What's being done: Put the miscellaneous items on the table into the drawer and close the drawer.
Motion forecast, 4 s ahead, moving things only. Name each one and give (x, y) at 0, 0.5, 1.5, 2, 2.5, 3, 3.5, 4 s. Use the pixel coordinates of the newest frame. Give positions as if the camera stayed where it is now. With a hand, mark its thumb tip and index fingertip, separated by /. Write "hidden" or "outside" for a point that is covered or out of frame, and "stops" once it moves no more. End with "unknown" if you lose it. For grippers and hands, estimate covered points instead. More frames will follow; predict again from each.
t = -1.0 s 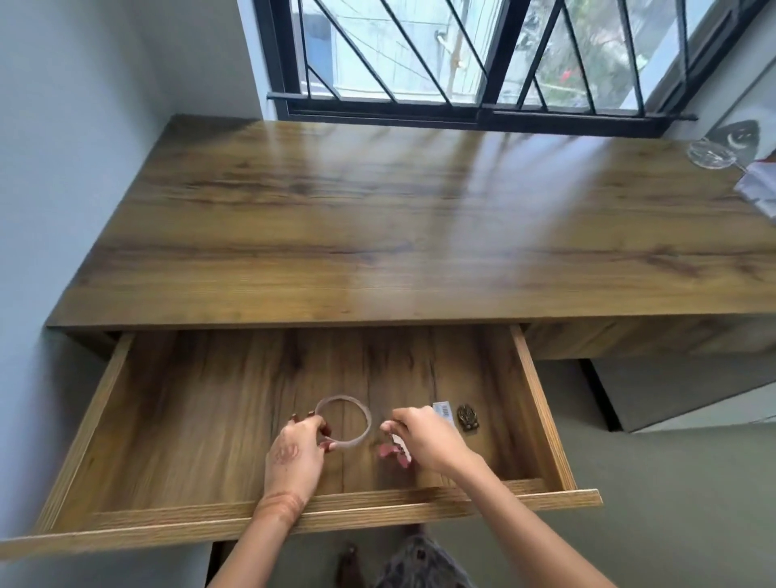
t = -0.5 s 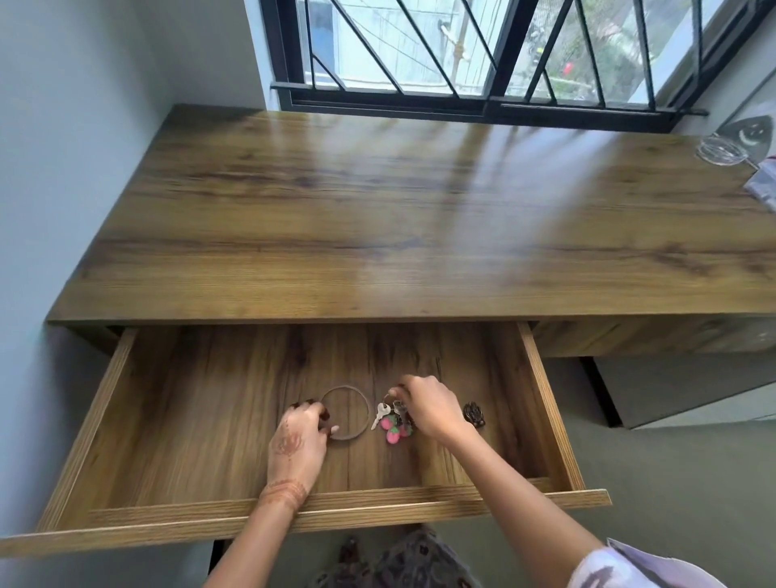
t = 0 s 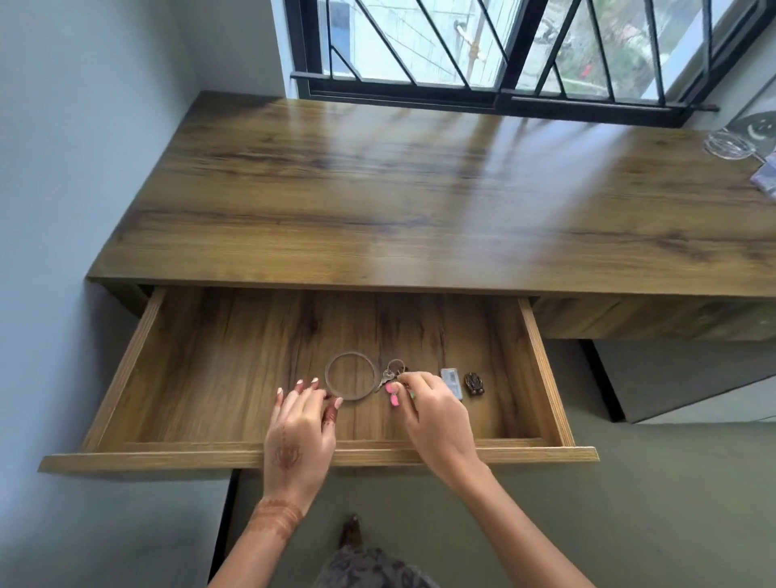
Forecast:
wooden drawer: (330, 382) (335, 406) (342, 347) (342, 316) (341, 314) (341, 309) (345, 301) (365, 304)
left hand: (334, 410)/(324, 397) (340, 497)/(304, 454) (335, 443)/(320, 362) (342, 388)/(323, 299) (339, 308)/(320, 241) (324, 324)/(314, 264) (301, 281)/(312, 257) (383, 295)/(343, 257)
right hand: (399, 382)/(398, 383) (394, 504)/(416, 453) (382, 442)/(412, 377) (382, 377)/(408, 322) (408, 334)/(428, 254) (408, 323)/(424, 266) (406, 295)/(425, 258) (411, 285)/(437, 253)

